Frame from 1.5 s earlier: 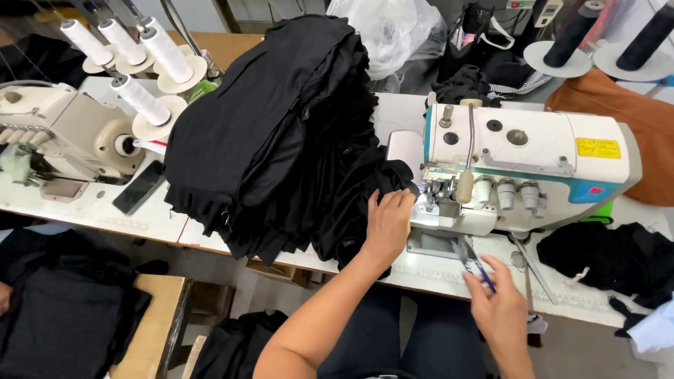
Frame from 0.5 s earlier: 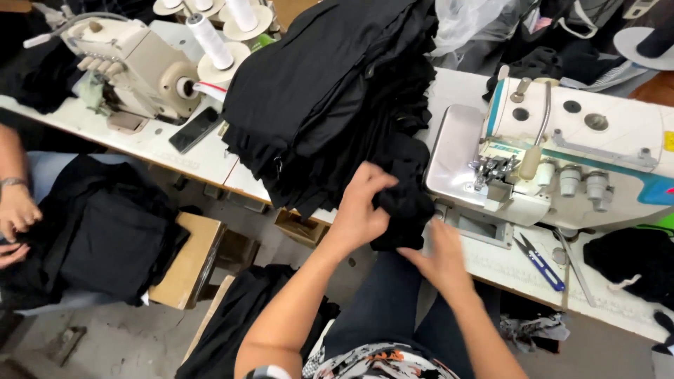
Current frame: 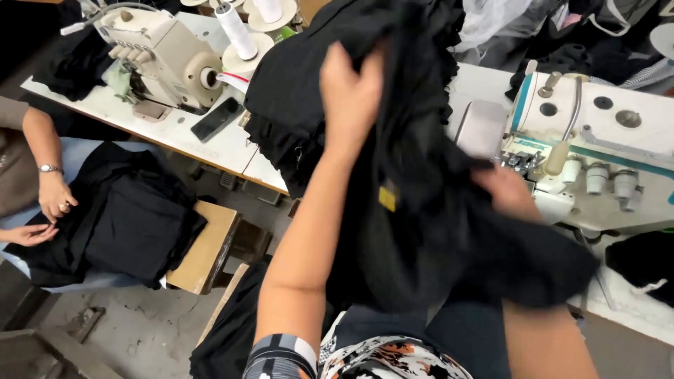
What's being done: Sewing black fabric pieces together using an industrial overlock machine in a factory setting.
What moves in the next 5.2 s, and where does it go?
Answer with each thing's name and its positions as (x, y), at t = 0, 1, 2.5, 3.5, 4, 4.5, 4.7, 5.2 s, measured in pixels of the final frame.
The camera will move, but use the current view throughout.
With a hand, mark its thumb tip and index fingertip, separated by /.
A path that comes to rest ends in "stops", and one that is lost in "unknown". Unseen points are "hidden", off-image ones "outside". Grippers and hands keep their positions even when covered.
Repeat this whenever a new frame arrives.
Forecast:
black garment: (437, 200) (424, 174) (423, 172) (432, 182) (422, 197) stops
left hand: (375, 49)/(370, 41) (385, 281)/(386, 255) (337, 158)/(340, 158) (420, 144)/(424, 152) (408, 184)/(403, 182) (467, 241)/(469, 244) (479, 292)/(482, 290) (484, 314)/(484, 313)
right hand: (469, 193)/(465, 176) (419, 241)/(429, 240) (478, 184)/(476, 185) (498, 221)/(486, 223) (558, 251)/(559, 244) (576, 335)/(573, 340) outside outside

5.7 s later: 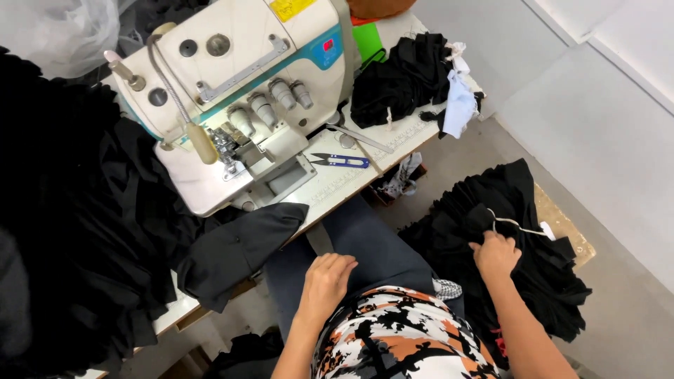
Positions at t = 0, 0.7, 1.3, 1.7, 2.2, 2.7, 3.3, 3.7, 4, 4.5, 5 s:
black garment: (211, 240) (211, 240) (211, 240) (211, 240) (211, 240) (211, 240) (211, 240) (185, 219) (187, 215) (151, 222) (142, 213)
black fabric band: (480, 221) (293, 246) (246, 267) (266, 273) (264, 251) (283, 308) (272, 322) (250, 264) (253, 261) (236, 250) (226, 233)
left hand: (355, 265)/(352, 262) (259, 265)/(249, 243) (215, 272)/(219, 258) (253, 280)/(255, 276) (257, 249)/(261, 241) (249, 298)/(274, 271) (250, 314)/(256, 317) (221, 246)/(218, 244) (227, 247)/(226, 242) (213, 235)/(208, 231) (205, 198)/(199, 198)
right hand: (472, 244)/(485, 235) (329, 217)/(323, 224) (260, 238)/(256, 234) (247, 239)/(248, 254) (283, 231)/(273, 238) (279, 285)/(283, 291) (266, 292)/(273, 294) (233, 235)/(235, 229) (235, 244)/(235, 234) (225, 222)/(229, 220) (219, 191)/(227, 193)

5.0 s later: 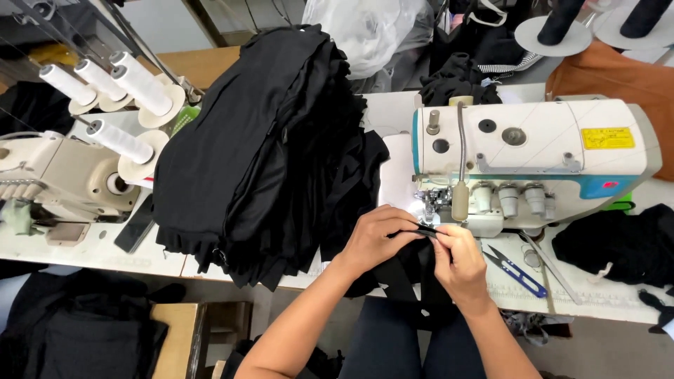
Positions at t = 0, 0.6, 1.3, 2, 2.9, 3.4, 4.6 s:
black garment: (358, 205) (359, 210) (358, 249) (347, 235) (362, 242) (384, 239) (376, 217)
black fabric band: (415, 268) (416, 274) (434, 280) (409, 296) (388, 277) (422, 253) (419, 264)
left hand: (419, 232)/(418, 229) (419, 235)/(417, 235) (433, 295)/(425, 320) (401, 268)/(403, 266) (347, 220)/(346, 230) (424, 189)/(419, 183) (414, 236)/(429, 232)
right hand: (432, 234)/(436, 238) (430, 237)/(435, 244) (447, 273)/(447, 273) (412, 270)/(412, 267) (389, 249)/(386, 243) (430, 221)/(438, 222) (428, 241)/(438, 243)

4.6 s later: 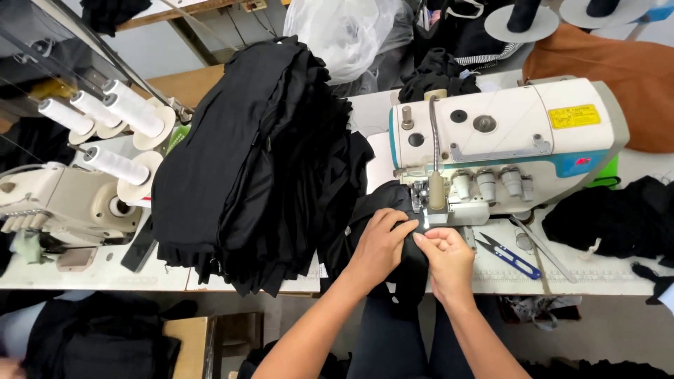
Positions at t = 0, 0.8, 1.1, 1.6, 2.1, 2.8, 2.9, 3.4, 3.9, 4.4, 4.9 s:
black garment: (363, 216) (371, 218) (375, 217) (368, 213) (368, 241) (368, 241) (368, 241) (374, 224) (359, 240) (357, 239) (365, 232)
black fabric band: (411, 258) (410, 247) (414, 252) (410, 246) (421, 294) (391, 306) (389, 309) (417, 252) (441, 250) (422, 246) (415, 260)
left hand: (402, 230)/(416, 226) (401, 241)/(394, 227) (413, 241)/(419, 231) (393, 234)/(398, 227) (373, 355)/(372, 324) (356, 302)/(358, 291) (354, 287)/(353, 277) (357, 241)/(348, 241) (301, 232)/(300, 243) (323, 299)/(331, 294) (343, 275)/(339, 276)
right hand: (419, 235)/(429, 236) (410, 250)/(412, 247) (411, 256)/(411, 254) (412, 266)/(412, 264) (473, 255)/(468, 246) (380, 316)/(366, 312) (373, 330)/(370, 324) (388, 260)/(391, 257) (451, 265)/(455, 263) (411, 266)/(407, 268) (381, 270)/(374, 267)

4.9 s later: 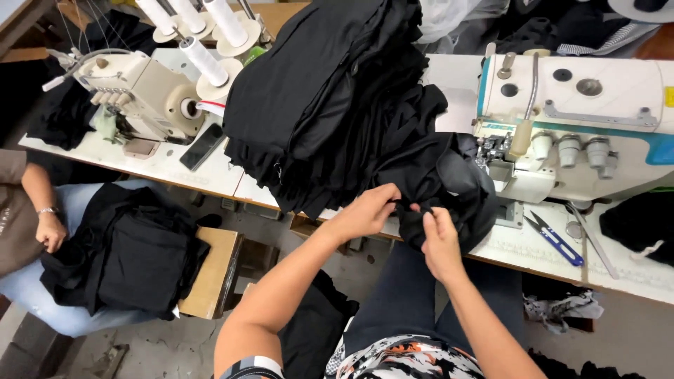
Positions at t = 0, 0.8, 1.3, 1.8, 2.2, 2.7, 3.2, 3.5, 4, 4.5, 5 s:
black garment: (427, 174) (437, 189) (440, 179) (454, 168) (460, 163) (454, 189) (458, 182) (458, 186) (459, 172) (448, 183) (447, 196)
black fabric band: (469, 211) (496, 227) (470, 204) (490, 200) (495, 200) (481, 180) (488, 172) (489, 180) (484, 194) (473, 214) (456, 225)
left hand: (396, 207)/(392, 206) (433, 242)/(438, 248) (452, 224)/(456, 227) (484, 212)/(491, 211) (490, 206)/(493, 208) (468, 184)/(474, 186) (471, 177)/(477, 178) (475, 186)/(479, 184) (459, 204)/(471, 205) (452, 227)/(460, 220) (413, 224)/(429, 216)
right hand: (429, 215)/(422, 211) (525, 217)/(521, 215) (470, 218)/(467, 212) (499, 215)/(495, 211) (505, 218)/(503, 213) (477, 192)/(477, 198) (491, 184)/(488, 192) (493, 190)/(491, 201) (486, 208)/(487, 224) (474, 230)/(472, 247) (439, 247)/(453, 240)

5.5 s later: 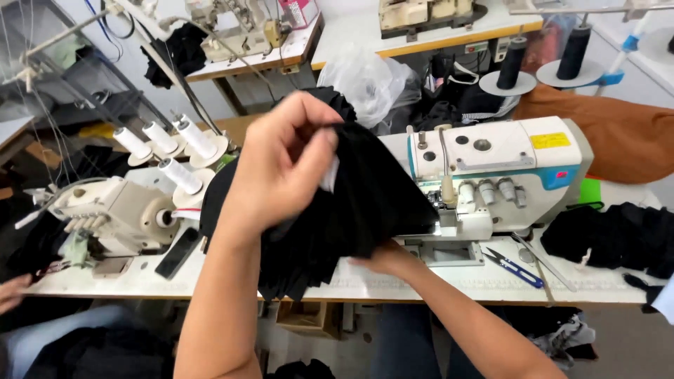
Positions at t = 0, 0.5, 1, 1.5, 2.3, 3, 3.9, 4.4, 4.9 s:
black garment: (363, 205) (329, 198) (316, 220) (309, 225) (308, 231) (383, 251) (376, 221) (383, 252) (380, 231)
black fabric band: (388, 171) (336, 161) (315, 179) (301, 183) (297, 194) (419, 272) (402, 225) (426, 276) (424, 258)
left hand: (327, 133)/(335, 134) (243, 119)/(251, 116) (220, 144)/(229, 139) (210, 156)/(218, 152) (201, 175)/(209, 168) (352, 221)/(357, 220) (342, 200)/(352, 196) (413, 367)/(421, 367) (410, 327)/(422, 326)
right hand: (348, 260)/(356, 232) (399, 220)/(401, 208) (378, 211)/(385, 206) (366, 206)/(369, 206) (371, 205)/(373, 203) (427, 327)/(422, 323) (428, 245)/(422, 243) (438, 259)/(440, 255) (432, 240)/(453, 258)

